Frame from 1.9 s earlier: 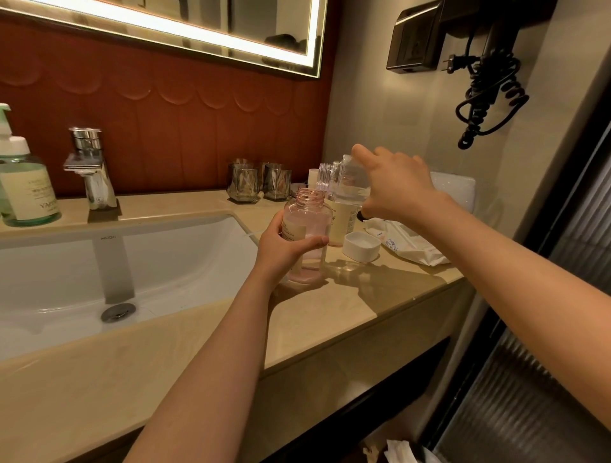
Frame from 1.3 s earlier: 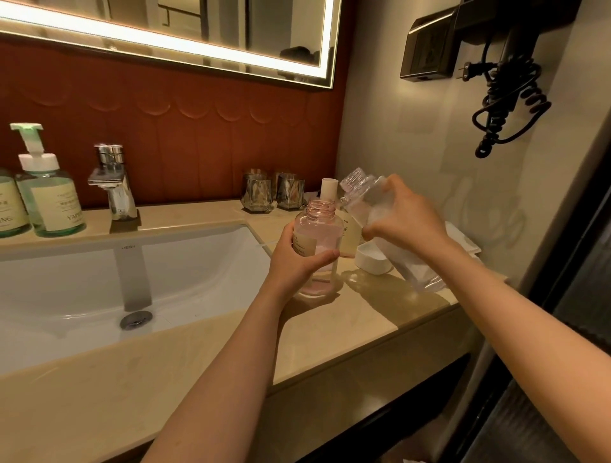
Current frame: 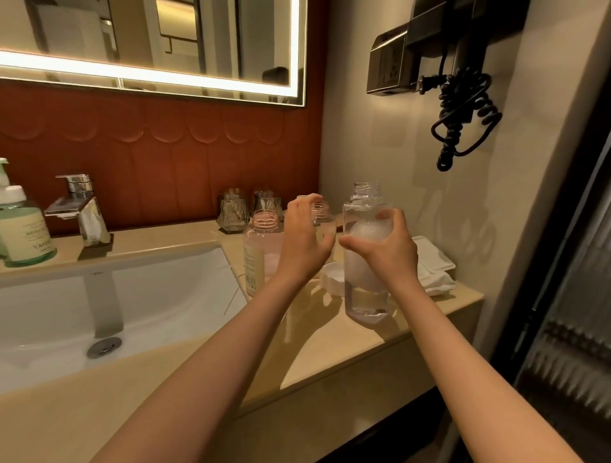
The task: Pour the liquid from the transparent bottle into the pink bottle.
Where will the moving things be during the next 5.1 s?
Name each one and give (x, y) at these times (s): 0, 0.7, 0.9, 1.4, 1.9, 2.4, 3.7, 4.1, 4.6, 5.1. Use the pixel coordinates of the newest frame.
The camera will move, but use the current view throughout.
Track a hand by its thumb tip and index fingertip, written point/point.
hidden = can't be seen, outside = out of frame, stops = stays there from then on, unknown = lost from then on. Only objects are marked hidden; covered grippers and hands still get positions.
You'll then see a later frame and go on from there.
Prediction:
tall transparent bottle: (367, 254) (374, 250) (374, 251) (380, 248) (373, 251) (364, 235) (360, 212) stops
pink bottle with label: (323, 234) (322, 229) (330, 218) (311, 269) (277, 292) stops
left hand: (329, 228)/(318, 198) (341, 230)/(306, 209) (352, 216)/(315, 194) (336, 266)/(297, 227) (306, 287)/(266, 245) (308, 289)/(263, 252) (306, 288)/(261, 253) stops
right hand: (339, 233)/(373, 211) (351, 231)/(382, 213) (352, 230)/(384, 212) (346, 242)/(374, 204) (339, 263)/(340, 210) (337, 251)/(327, 200) (341, 234)/(317, 187) (340, 234)/(317, 188) (341, 233)/(317, 187) (340, 232)/(314, 183)

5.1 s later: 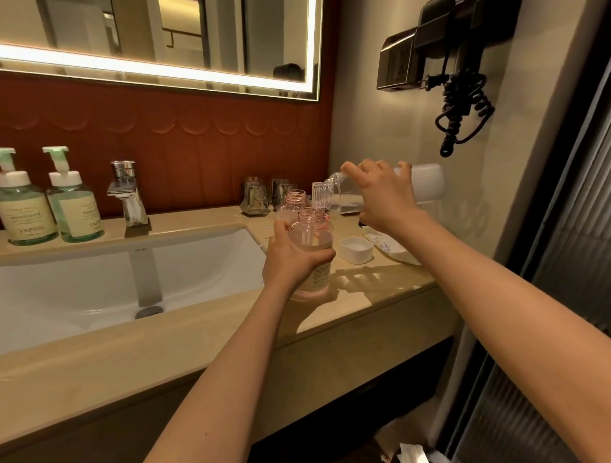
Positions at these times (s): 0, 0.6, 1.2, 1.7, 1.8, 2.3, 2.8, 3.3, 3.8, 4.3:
tall transparent bottle: (380, 188) (380, 184) (380, 184) (380, 185) (379, 185) (379, 183) (379, 182) (379, 180) (379, 178) (378, 174)
right hand: (362, 205)/(342, 164) (363, 202)/(340, 164) (364, 199)/(340, 162) (364, 200)/(340, 162) (364, 200)/(340, 162) (363, 200)/(339, 161) (363, 199)/(338, 161) (364, 195)/(336, 159) (365, 192)/(335, 156) (363, 188)/(333, 155)

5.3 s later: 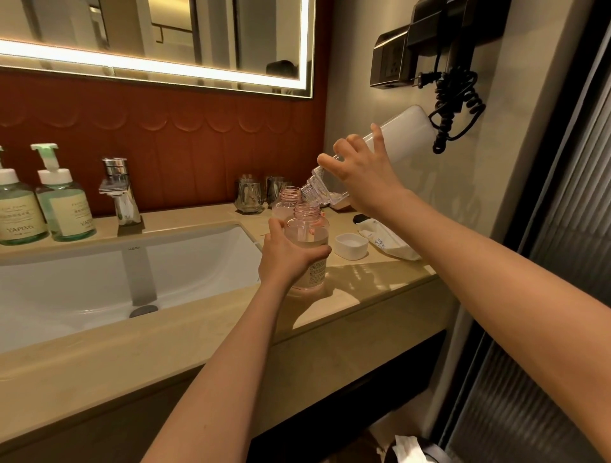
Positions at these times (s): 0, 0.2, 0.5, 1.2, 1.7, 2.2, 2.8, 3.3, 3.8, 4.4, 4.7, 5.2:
tall transparent bottle: (370, 158) (369, 154) (367, 149) (364, 151) (361, 145) (366, 154) (375, 193) (365, 213) (380, 209) (363, 227) (358, 224) (356, 221)
white bottle cap: (351, 246) (351, 246) (351, 246) (351, 246) (351, 246) (351, 246) (351, 246) (351, 246) hidden hidden hidden (384, 216)
left hand: (329, 246)/(287, 220) (329, 246)/(287, 220) (329, 247)/(287, 220) (329, 247)/(287, 219) (329, 247)/(286, 220) (329, 247)/(287, 221) (333, 247)/(288, 220) (335, 243)/(279, 203) (389, 242)/(355, 202) (380, 257)/(342, 225) (374, 255)/(337, 223) (374, 254)/(334, 219)
right hand: (350, 178)/(319, 149) (346, 176)/(316, 149) (343, 174)/(313, 150) (339, 174)/(310, 152) (335, 172)/(306, 150) (344, 182)/(314, 153) (352, 206)/(340, 167) (336, 214)/(356, 184) (377, 205)/(371, 179) (358, 238)/(361, 222) (351, 243)/(345, 242) (374, 232)/(390, 204)

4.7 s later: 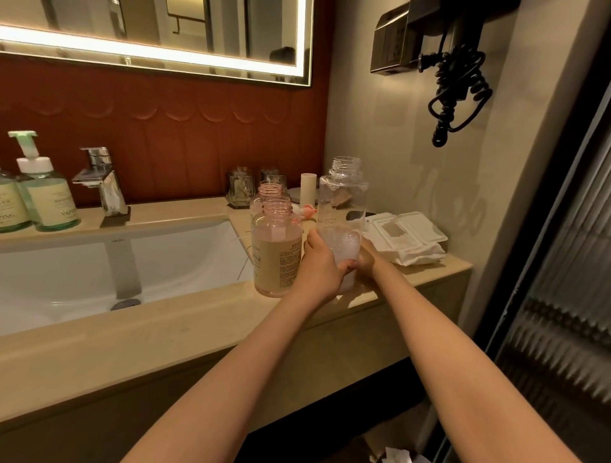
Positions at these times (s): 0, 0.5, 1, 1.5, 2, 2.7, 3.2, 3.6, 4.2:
white bottle cap: hidden (372, 215) (363, 148) (343, 160) (344, 162) stops
right hand: (336, 244)/(329, 242) (360, 233)/(381, 202) (372, 179)/(348, 132) (347, 173)/(326, 164) (324, 174)/(324, 158) (311, 164)/(339, 153) (319, 169)/(335, 151) (318, 155)/(355, 162) (319, 167)/(333, 154)

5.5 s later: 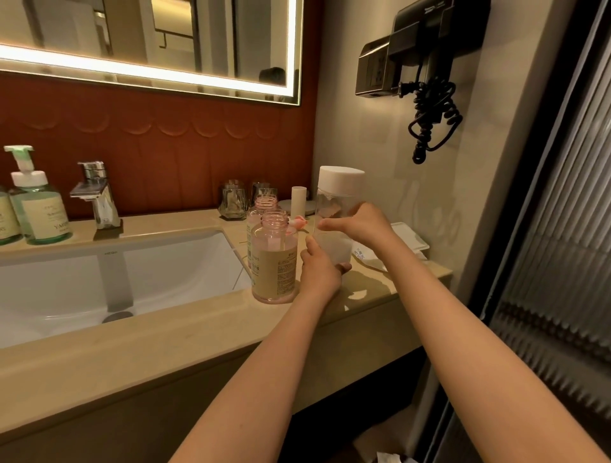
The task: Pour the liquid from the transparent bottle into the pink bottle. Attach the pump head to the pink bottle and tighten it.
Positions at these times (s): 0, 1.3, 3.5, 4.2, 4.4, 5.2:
tall transparent bottle: (336, 231) (330, 198) (320, 200) stops
pink bottle with label: (258, 221) (258, 221) (228, 227) (186, 242) (192, 237) (154, 239)
white bottle cap: (341, 180) (329, 166) (335, 165) stops
pink and white pump head: hidden (282, 234) hidden (268, 166) (254, 154) (144, 170)
left hand: (346, 262)/(303, 228) (334, 226)/(311, 209) (237, 228)/(229, 209) (202, 242)/(184, 213) (207, 238)/(197, 214) (164, 227)/(144, 205)
right hand: (316, 219)/(334, 211) (319, 193)/(333, 191) (272, 226)/(268, 216) (273, 173)/(259, 146) (269, 165)/(246, 144) (139, 183)/(108, 149)

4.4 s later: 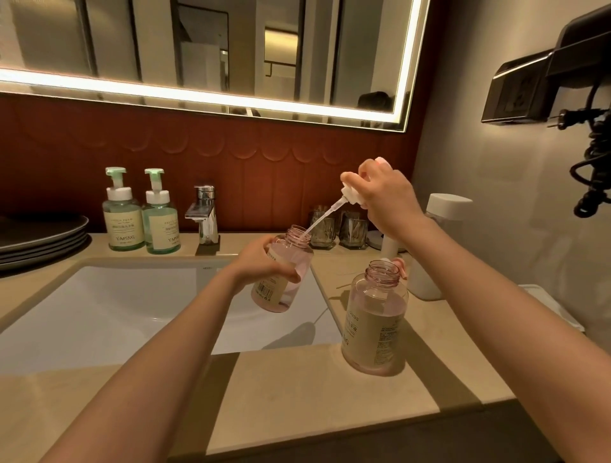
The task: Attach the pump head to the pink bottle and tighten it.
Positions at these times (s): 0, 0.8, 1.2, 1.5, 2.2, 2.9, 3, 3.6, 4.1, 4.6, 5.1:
pink bottle with label: (283, 271) (254, 270) (251, 286) (245, 283) (242, 284) (242, 289) (236, 286) (243, 290) stops
pink and white pump head: (357, 189) (252, 205) (247, 229) (243, 228) (239, 227) (245, 232) (238, 230) (254, 233) (248, 234) (246, 227) (245, 229)
left hand: (299, 278)/(292, 249) (262, 266)/(245, 238) (260, 287)/(233, 255) (251, 280)/(226, 253) (247, 281)/(225, 254) (248, 284)/(229, 262) (243, 280)/(218, 257) (251, 286)/(227, 260) (247, 284)/(220, 261) stops
right hand: (374, 203)/(351, 180) (247, 222)/(225, 187) (231, 237)/(251, 216) (227, 241)/(238, 232) (220, 241)/(239, 223) (216, 246)/(244, 238) (227, 236)/(243, 239) (226, 243)/(248, 233) (227, 243)/(245, 234) (240, 243)/(240, 237) (226, 243)/(245, 233)

